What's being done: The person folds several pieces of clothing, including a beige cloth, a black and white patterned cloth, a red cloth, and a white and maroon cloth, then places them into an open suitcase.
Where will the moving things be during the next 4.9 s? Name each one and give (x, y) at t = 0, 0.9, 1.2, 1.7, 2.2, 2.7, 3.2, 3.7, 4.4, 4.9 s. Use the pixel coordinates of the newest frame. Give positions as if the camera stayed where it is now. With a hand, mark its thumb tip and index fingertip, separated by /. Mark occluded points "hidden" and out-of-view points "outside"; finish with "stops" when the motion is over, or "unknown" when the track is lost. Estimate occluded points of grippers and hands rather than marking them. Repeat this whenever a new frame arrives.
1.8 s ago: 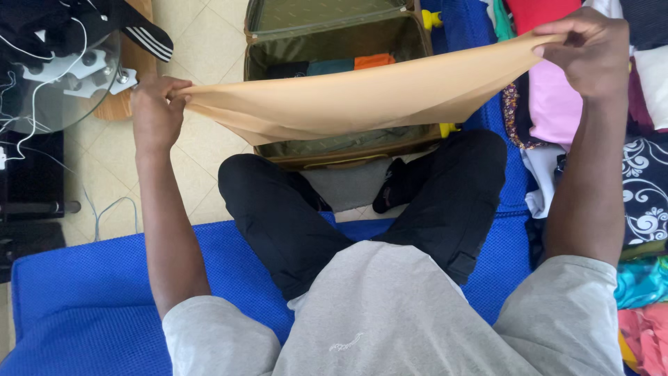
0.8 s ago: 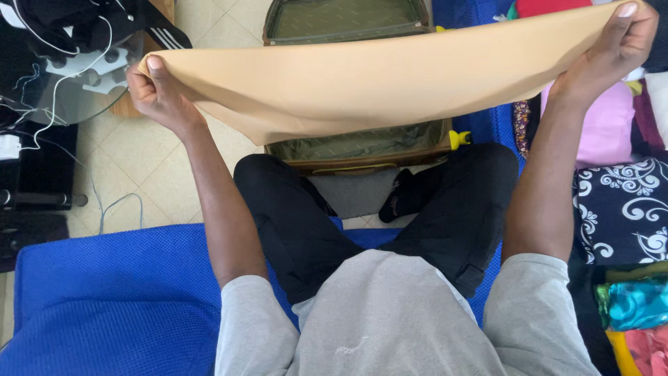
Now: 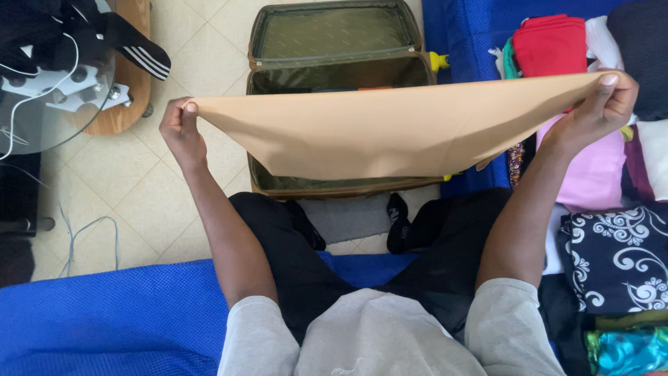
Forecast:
beige cloth: (386, 131) (332, 183) (326, 194) (334, 186) (373, 153) (388, 171) (386, 161) (395, 162) (424, 150) (384, 124)
left hand: (193, 104)/(197, 106) (207, 118)/(198, 116) (210, 117)/(202, 117) (258, 95)/(255, 90) (367, 128)/(366, 122) (382, 142)/(385, 131) (384, 149)/(389, 137) (390, 158)/(385, 139) (357, 163)/(351, 154) (292, 108)/(292, 106)
right hand: (613, 81)/(597, 86) (464, 239)/(468, 237) (463, 249)/(467, 247) (422, 161)/(414, 166) (382, 142)/(386, 135) (393, 137)/(397, 130) (393, 138)/(398, 123) (427, 117)/(430, 115) (517, 106)/(515, 104) (504, 88)/(501, 88)

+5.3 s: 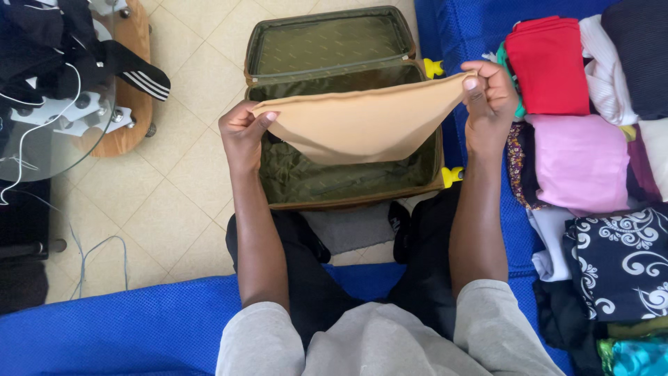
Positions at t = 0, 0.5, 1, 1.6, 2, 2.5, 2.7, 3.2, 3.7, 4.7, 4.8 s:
beige cloth: (360, 123) (362, 130) (364, 125) (353, 151) (361, 153) (362, 152) (367, 153) (374, 146) (361, 138) (382, 146) (380, 146)
left hand: (275, 112)/(271, 108) (285, 119)/(279, 116) (274, 117)/(281, 114) (277, 128)/(287, 126) (278, 131)/(288, 140) (285, 133)/(293, 137) (306, 137)/(314, 138) (340, 144)/(350, 144) (349, 148)/(356, 139) (372, 153)/(351, 126) (362, 150)/(340, 123)
right hand: (468, 77)/(467, 70) (482, 74)/(474, 77) (472, 82)/(464, 86) (440, 114)/(433, 116) (449, 118)/(442, 120) (440, 124)/(433, 125) (429, 124)/(424, 126) (403, 135)/(399, 135) (371, 151)/(369, 141) (407, 133)/(408, 124) (411, 132)/(409, 124)

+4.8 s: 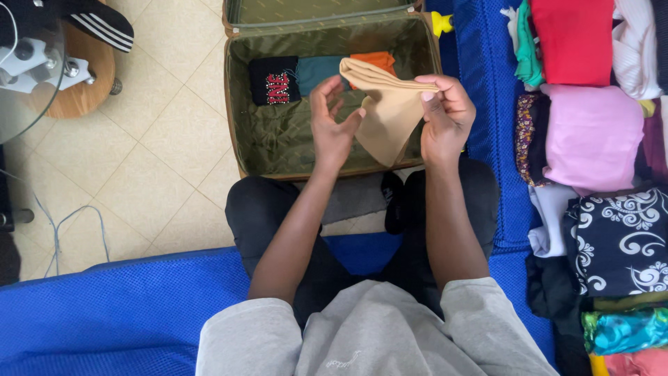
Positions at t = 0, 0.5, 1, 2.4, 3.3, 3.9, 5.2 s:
beige cloth: (388, 108) (378, 107) (383, 111) (351, 155) (355, 157) (346, 165) (354, 140)
left hand: (366, 110)/(340, 77) (344, 99)/(347, 94) (349, 94)/(350, 96) (326, 146)/(322, 138) (331, 157)/(327, 151) (338, 153)/(337, 150) (331, 151)/(325, 144)
right hand: (425, 90)/(424, 80) (437, 84)/(434, 75) (434, 87)/(430, 79) (371, 143)/(378, 128) (379, 157)/(380, 149) (359, 165)/(354, 159) (375, 150)/(380, 140)

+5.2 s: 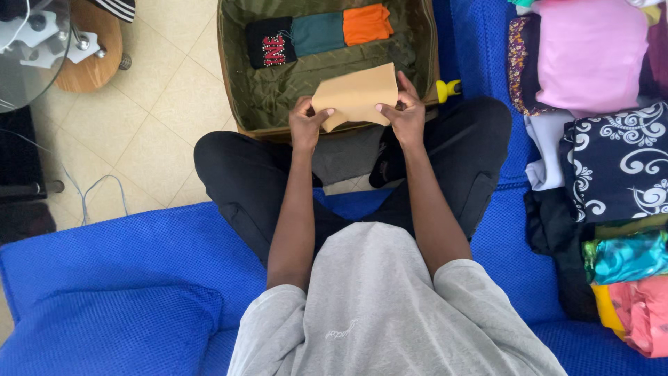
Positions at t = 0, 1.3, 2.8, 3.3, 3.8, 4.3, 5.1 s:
beige cloth: (356, 97) (354, 117) (349, 6) outside outside outside outside
left hand: (333, 110)/(327, 102) (331, 105)/(330, 103) (334, 54)/(329, 59) (339, 40)/(335, 35) (342, 34)/(336, 31) (342, 39)/(340, 30) (314, 20)/outside
right hand: (378, 105)/(383, 94) (384, 103)/(386, 101) (373, 40)/(374, 44) (379, 14)/(385, 13) (367, 42)/(379, 39) (352, 27)/(379, 9) outside

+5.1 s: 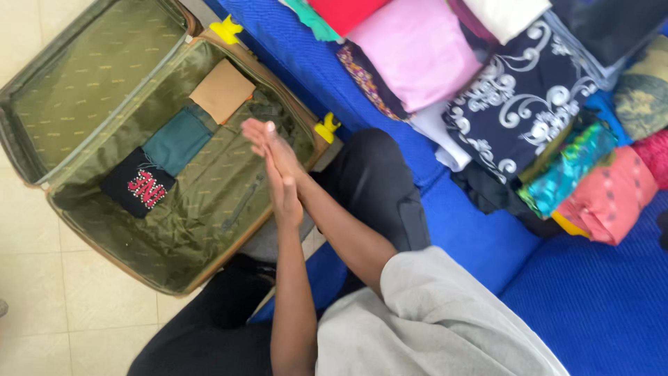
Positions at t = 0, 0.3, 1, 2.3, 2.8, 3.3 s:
black and white patterned cloth: (517, 99) (517, 99) (568, 37) (275, 130) (259, 156) (235, 169)
left hand: (280, 181)/(266, 145) (268, 154)/(249, 135) (286, 169)/(280, 158) (68, 164)/(49, 167) (166, 195)/(142, 183) (192, 176)/(184, 157)
right hand: (266, 128)/(247, 121) (322, 192)/(304, 186) (489, 83)/(526, 52) unknown

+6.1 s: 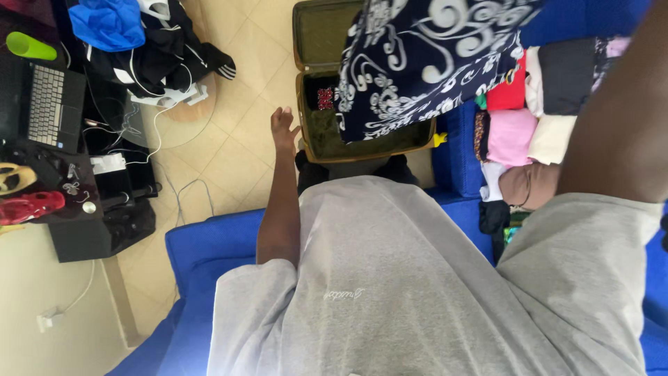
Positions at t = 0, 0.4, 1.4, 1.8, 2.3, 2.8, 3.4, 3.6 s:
black and white patterned cloth: hidden (466, 99) (445, 155) (464, 112) (426, 69) (370, 45) (375, 40) (376, 42)
left hand: (288, 106)/(281, 103) (332, 98)/(337, 104) (442, 145)/(466, 119) (487, 120)/(486, 97) (454, 63)/(441, 36) outside outside outside

